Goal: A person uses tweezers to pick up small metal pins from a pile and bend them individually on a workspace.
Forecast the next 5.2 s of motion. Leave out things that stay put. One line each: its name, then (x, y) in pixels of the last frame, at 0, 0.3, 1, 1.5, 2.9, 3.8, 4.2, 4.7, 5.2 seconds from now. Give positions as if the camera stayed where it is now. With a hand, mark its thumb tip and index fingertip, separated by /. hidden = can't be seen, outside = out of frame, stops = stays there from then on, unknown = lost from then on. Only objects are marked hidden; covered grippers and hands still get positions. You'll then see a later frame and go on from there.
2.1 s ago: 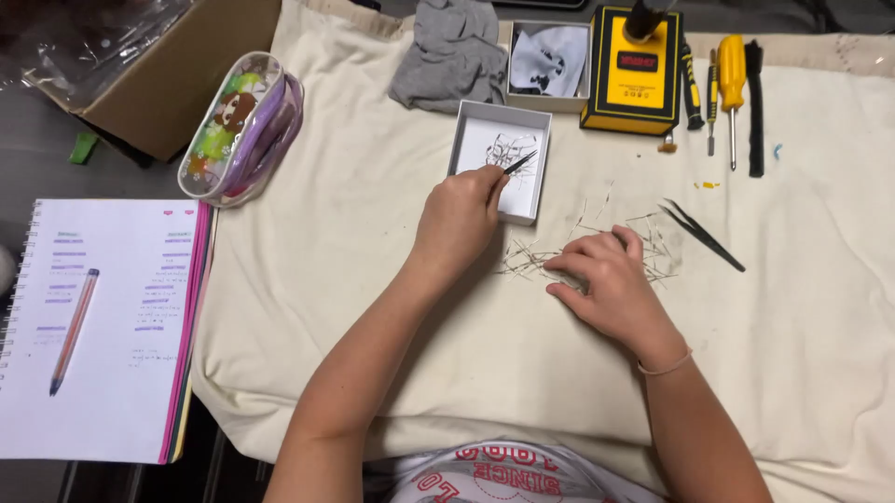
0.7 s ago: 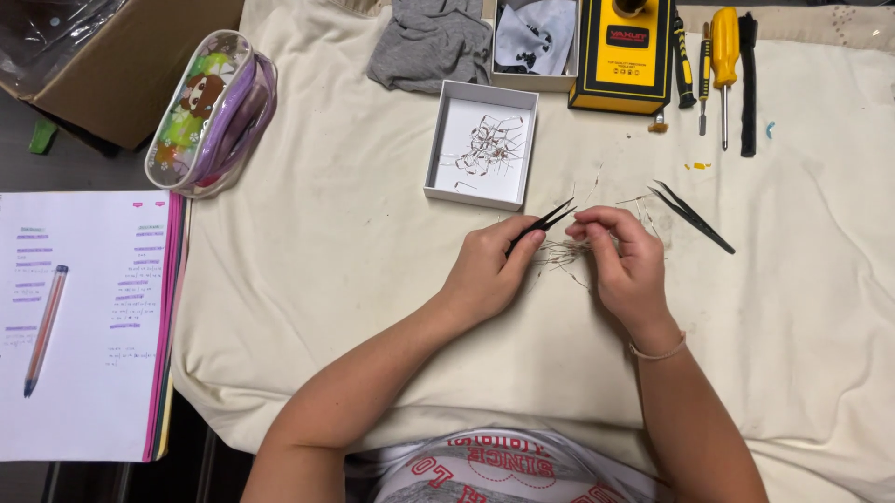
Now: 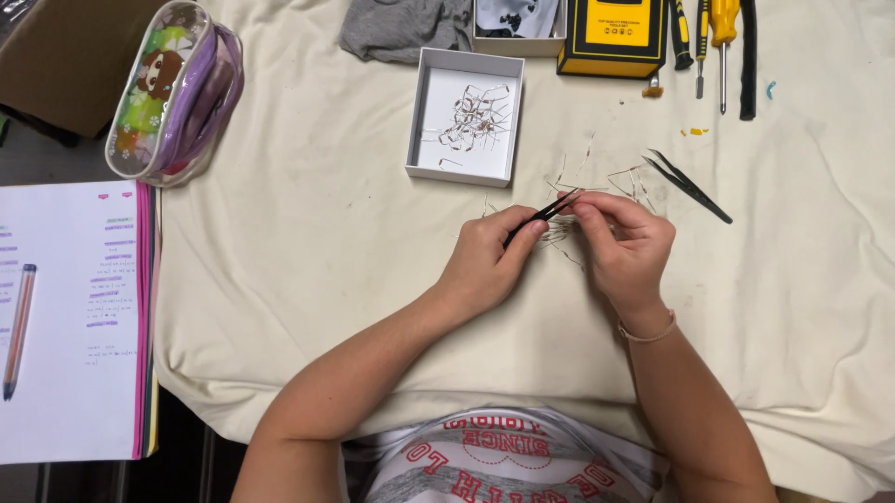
black straight tweezers: (540, 217) (544, 216) (564, 240) (565, 245) (576, 260) (576, 260) (574, 254) (574, 249) (564, 238)
thin metal pin: (582, 193) (585, 191) (593, 221) (588, 231) (605, 245) (602, 245) (601, 237) (599, 233) (587, 211)
left hand: (539, 222)/(547, 228) (538, 220)/(547, 234) (558, 243)/(567, 268) (563, 248)/(571, 273) (574, 265)/(580, 287) (572, 264)/(579, 288) (570, 261)/(577, 285) (569, 257)/(576, 279) (560, 245)/(572, 263)
right hand: (574, 204)/(574, 198) (575, 203)/(573, 197) (601, 229)/(581, 214) (598, 233)/(589, 218) (597, 267)/(586, 227) (595, 267)/(579, 235) (596, 256)/(577, 235) (598, 250)/(577, 233) (575, 244)/(553, 227)

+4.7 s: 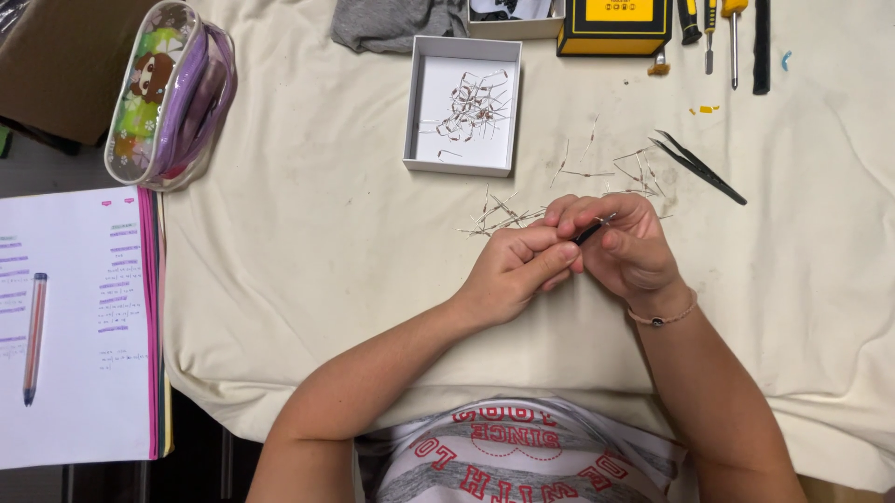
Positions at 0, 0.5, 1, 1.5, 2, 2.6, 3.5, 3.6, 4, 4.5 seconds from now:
black straight tweezers: (579, 239) (568, 228) (566, 225) (476, 137) (442, 132) (417, 135) (472, 185) (520, 189) (538, 220) (537, 208)
thin metal pin: (604, 221) (592, 199) (587, 197) (507, 109) hidden hidden hidden hidden hidden hidden
thin metal pin: hidden hidden hidden hidden hidden hidden (557, 187) (562, 178) (575, 200) (571, 178)
left hand: (574, 247)/(582, 270) (564, 235)/(577, 253) (566, 230)/(581, 249) (474, 148)/(480, 148) (433, 149)/(430, 137) (452, 156)/(407, 119) (507, 174)/(492, 148) (527, 194)/(530, 185) (553, 221)/(560, 221) (544, 210)/(551, 218)
right hand: (604, 239)/(582, 222) (580, 234)/(557, 217) (580, 228)/(555, 214) (630, 164)/(639, 151) (538, 241)/(533, 232) (554, 225)/(551, 215) (568, 201)/(564, 200) (579, 195)/(564, 172) (585, 198)/(567, 184) (586, 193)/(575, 182)

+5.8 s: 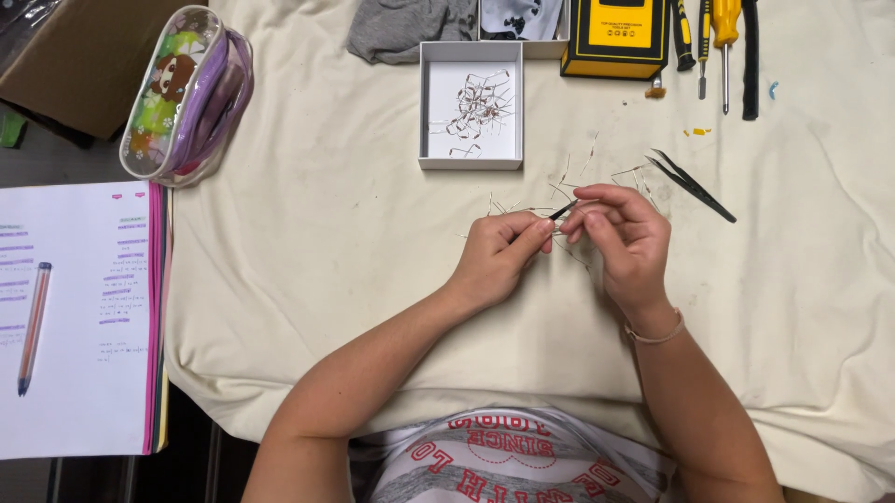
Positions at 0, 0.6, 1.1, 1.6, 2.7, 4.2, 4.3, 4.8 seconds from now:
black straight tweezers: (551, 218) (571, 249) (574, 250) (579, 251) (575, 248) (562, 227) (562, 224) (559, 295)
thin metal pin: (573, 200) (596, 239) (593, 241) (593, 240) (592, 238) (580, 208) (581, 208) (611, 191)
left hand: (547, 222)/(553, 251) (565, 254)/(562, 284) (569, 253)/(568, 286) (568, 254)/(567, 287) (570, 253)/(569, 286) (558, 233)/(567, 259) (560, 234)/(567, 258) (553, 302)/(558, 288)
right hand: (589, 210)/(578, 190) (610, 250)/(581, 226) (596, 252)/(580, 229) (583, 259)/(573, 226) (585, 257)/(564, 226) (569, 225)/(568, 217) (572, 224)/(574, 218) (617, 187)/(617, 188)

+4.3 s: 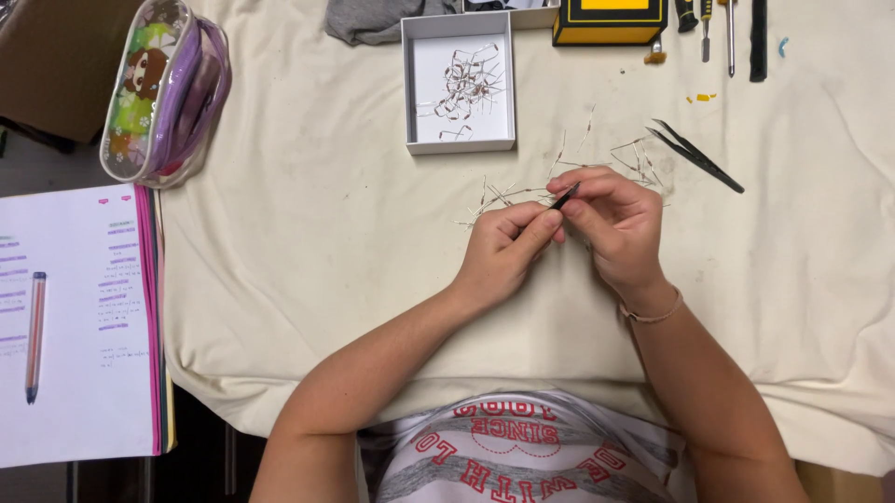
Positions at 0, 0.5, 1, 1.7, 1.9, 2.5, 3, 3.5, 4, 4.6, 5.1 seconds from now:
black straight tweezers: (555, 205) (557, 277) (541, 259) stops
thin metal pin: (576, 186) (608, 166) (546, 190) (544, 192) (548, 192) (545, 192) (541, 192) (540, 190) (542, 197) (543, 197) (535, 189)
left hand: (555, 215)/(563, 239) (552, 284)/(557, 270) (538, 198)/(541, 181) (532, 198)/(535, 190) (537, 198)/(544, 190) (533, 194)/(537, 194) (523, 183)/(535, 188) (530, 189)/(535, 184) (534, 203)/(538, 202) (536, 207)/(539, 208) (524, 193)/(529, 194)
right hand: (568, 203)/(571, 196) (614, 161)/(614, 162) (548, 201)/(549, 199) (540, 207)/(545, 212) (555, 198)/(556, 199) (553, 208)/(554, 185) (553, 201)/(555, 185) (558, 201)/(558, 170) (554, 200)/(548, 196) (562, 198)/(548, 203) (592, 184)/(576, 164)

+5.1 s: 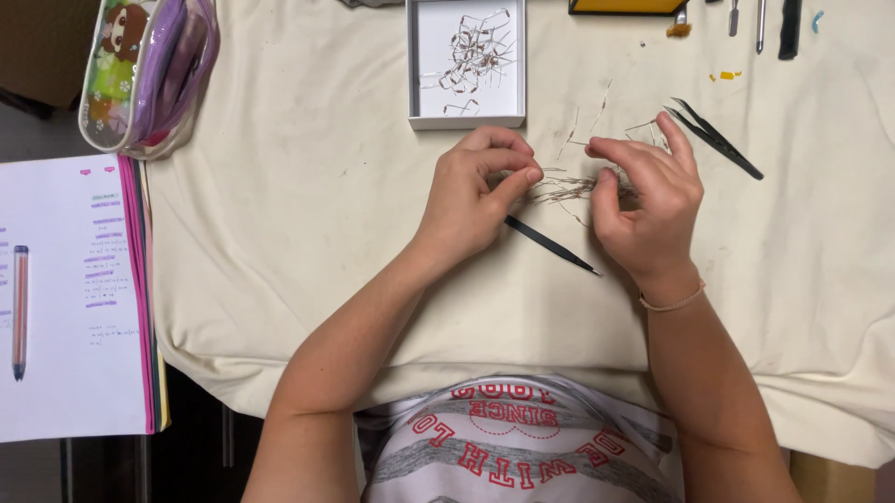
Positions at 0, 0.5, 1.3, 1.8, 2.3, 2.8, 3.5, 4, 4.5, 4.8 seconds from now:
black straight tweezers: (550, 245) (543, 241) (521, 181) (522, 161) (532, 174) (539, 185) (555, 187) (570, 196) (575, 214) (574, 213)
thin metal pin: hidden hidden hidden hidden (592, 149) (592, 137) (591, 158) (596, 172) (599, 191) (596, 187)
left hand: (534, 175)/(539, 176) (460, 73)/(477, 58) (533, 171)/(531, 164) (523, 167)/(541, 162) (531, 179)/(544, 181) (542, 189)/(551, 189) (553, 187)/(571, 187) (566, 197)/(580, 209) (573, 211)/(589, 223) (573, 211)/(591, 218)
right hand: (607, 167)/(591, 145) (529, 241)/(529, 231) (546, 205)/(551, 186) (555, 191)/(558, 191) (614, 153)/(612, 153) (625, 144)/(610, 141) (592, 167)/(592, 167) (632, 170)/(596, 156) (621, 202)/(596, 179) (614, 204)/(595, 181)

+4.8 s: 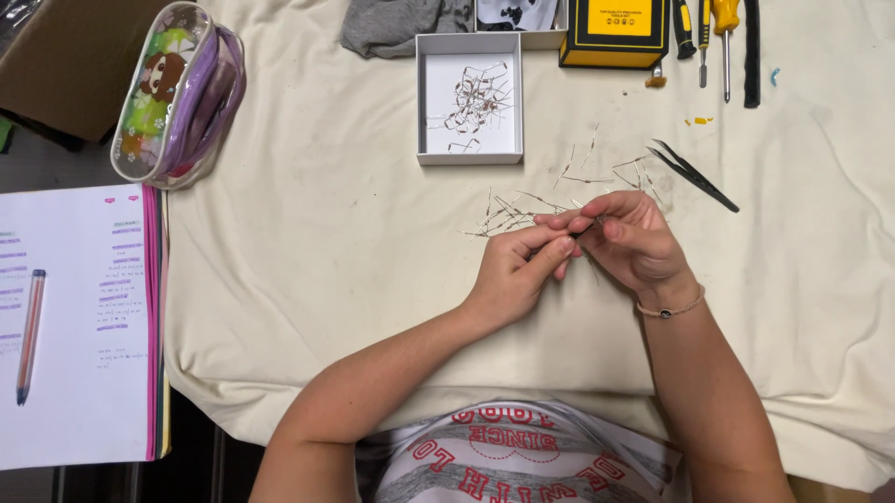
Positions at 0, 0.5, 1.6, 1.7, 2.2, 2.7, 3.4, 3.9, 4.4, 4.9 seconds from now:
black straight tweezers: (571, 238) (568, 237) (571, 239) (572, 238) (576, 242) (576, 244) (571, 238) (570, 238) (557, 225) (551, 219)
thin metal pin: (589, 217) (582, 213) (590, 225) (589, 223) (592, 223) (598, 228) (600, 217) (599, 215) (585, 198) (575, 192)
left hand: (569, 238)/(585, 245) (566, 238)/(579, 247) (568, 242)/(580, 253) (569, 239)/(582, 248) (572, 245)/(582, 256) (576, 246)/(587, 257) (569, 245)/(580, 250) (566, 244)/(577, 246) (561, 229)/(570, 223) (553, 223)/(564, 217)
right hand: (606, 232)/(588, 211) (591, 232)/(584, 212) (586, 243)/(584, 214) (589, 245)/(580, 211) (598, 245)/(584, 201) (595, 247)/(580, 222) (585, 246)/(567, 227) (584, 248)/(565, 223) (575, 222)/(579, 214) (566, 208)/(570, 210)

